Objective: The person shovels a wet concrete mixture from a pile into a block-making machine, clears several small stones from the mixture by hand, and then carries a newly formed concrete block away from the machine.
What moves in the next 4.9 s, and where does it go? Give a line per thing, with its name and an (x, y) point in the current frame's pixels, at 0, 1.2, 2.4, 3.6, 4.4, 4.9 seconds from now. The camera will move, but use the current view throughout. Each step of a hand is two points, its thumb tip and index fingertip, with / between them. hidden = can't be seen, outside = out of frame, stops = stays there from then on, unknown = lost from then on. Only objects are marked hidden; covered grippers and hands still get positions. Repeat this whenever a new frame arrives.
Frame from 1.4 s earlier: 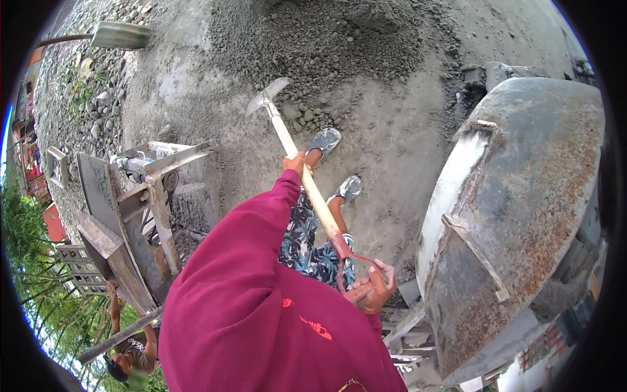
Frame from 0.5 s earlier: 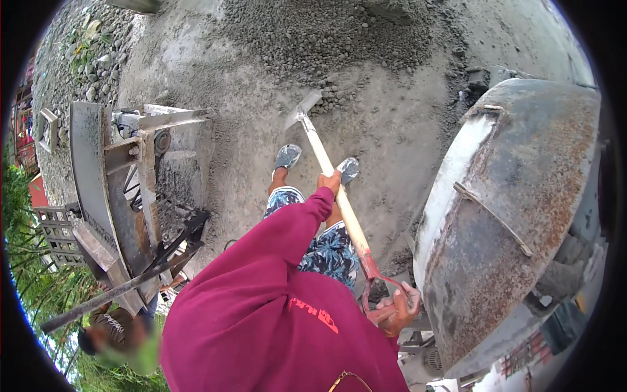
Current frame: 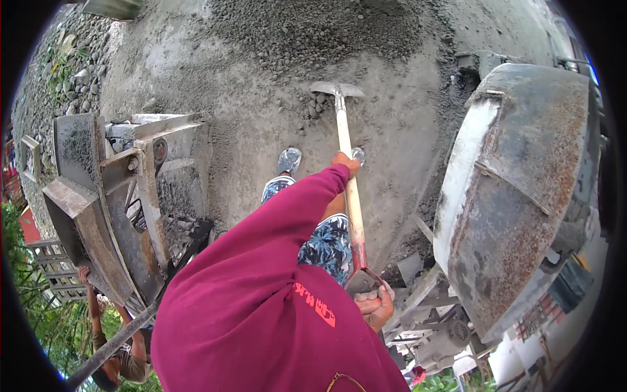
wooden-shafted shovel with red D-grip: (351, 184) (340, 209) (328, 230) (373, 234) (300, 130) (362, 201)
left hand: (356, 161)/(342, 157) (351, 179)/(339, 174) (357, 191)/(360, 199) (378, 233)/(375, 236) (293, 104)/(288, 105) (375, 212)/(372, 216)
right hand: (386, 288)/(385, 284) (347, 310)/(345, 304) (337, 330)/(348, 306) (416, 321)/(413, 318) (384, 221)/(382, 223) (406, 303)/(403, 297)

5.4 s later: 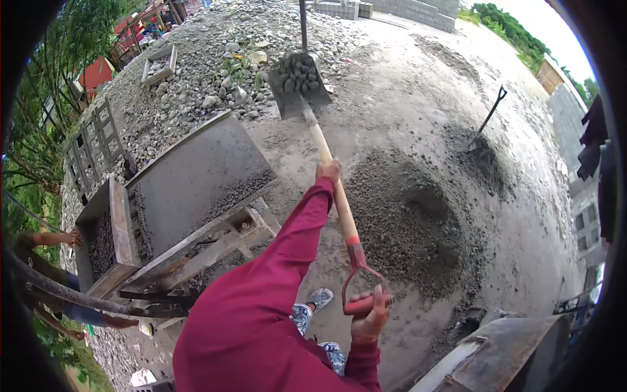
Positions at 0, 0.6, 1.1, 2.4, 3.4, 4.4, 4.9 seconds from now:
wooden-shafted shovel with red D-grip: (330, 171) (360, 295) (391, 369) (373, 345) (364, 346) (372, 339) (371, 340)
left hand: (336, 159)/(332, 167) (370, 277)/(372, 281) (321, 322)/(319, 323) (250, 345)/(253, 346) stops
right hand: (382, 290)/(377, 292) (339, 328)/(350, 324) (412, 373)/(414, 369) (421, 330)/(431, 322) (413, 329)/(425, 317) (424, 317)/(435, 311) (422, 322)/(433, 311)

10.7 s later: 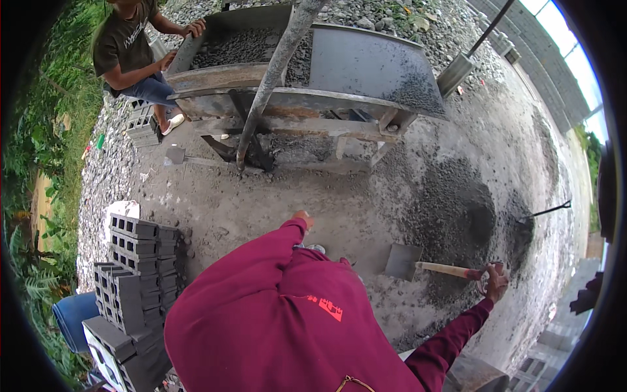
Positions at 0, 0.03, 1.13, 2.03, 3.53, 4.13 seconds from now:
wooden-shafted shovel with red D-grip: (443, 269) (443, 269) (459, 259) (468, 258) stops
rectangular metal feed box: (235, 49) (235, 49) (235, 49) (235, 49) (424, 59) (417, 62)
left hand: (311, 220)/(310, 222) (311, 221)/(310, 223) (326, 222)/(324, 222) (337, 224)/(332, 224) (426, 88)/(418, 85) (419, 88)/(410, 82)
right hand: (492, 267)/(495, 272) (491, 267)/(495, 272) (510, 245)/(512, 250) (514, 239)/(517, 242) (514, 256)/(515, 263) (514, 250)/(516, 259)

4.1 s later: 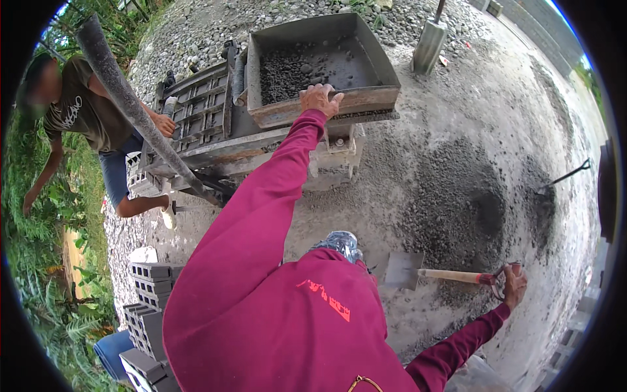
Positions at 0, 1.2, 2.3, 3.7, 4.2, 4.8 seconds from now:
wooden-shafted shovel with red D-grip: (449, 275) (454, 268) (446, 241) (370, 319) (394, 293) (427, 266)
left hand: (342, 96)/(331, 92) (341, 95)/(330, 90) (310, 75)/(307, 64) (374, 243)/(376, 236) (373, 313)/(361, 315) (419, 279)/(410, 278)
right hand: (509, 267)/(514, 274) (511, 257)/(519, 261) (494, 246)/(501, 253) outside (359, 340)/(357, 334) (401, 316)/(399, 316)

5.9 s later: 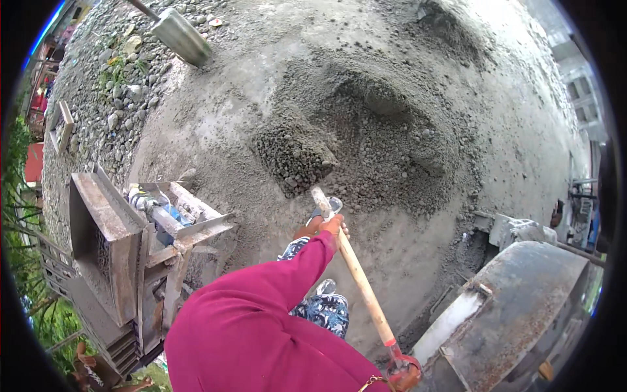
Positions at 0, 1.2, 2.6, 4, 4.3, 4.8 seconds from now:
wooden-shafted shovel with red D-grip: (346, 250) (309, 301) (337, 259) (199, 339) (291, 301) (316, 306)
left hand: (343, 216)/(341, 220) (305, 255)/(300, 254) (347, 240)/(345, 240) (126, 293)/(139, 289) (290, 276)/(286, 274) (318, 297)/(317, 298)
right hand: (413, 360)/(408, 359) (362, 377)/(363, 375) (325, 357)/(322, 354) (338, 377)/(347, 377) (343, 382)/(343, 379) outside

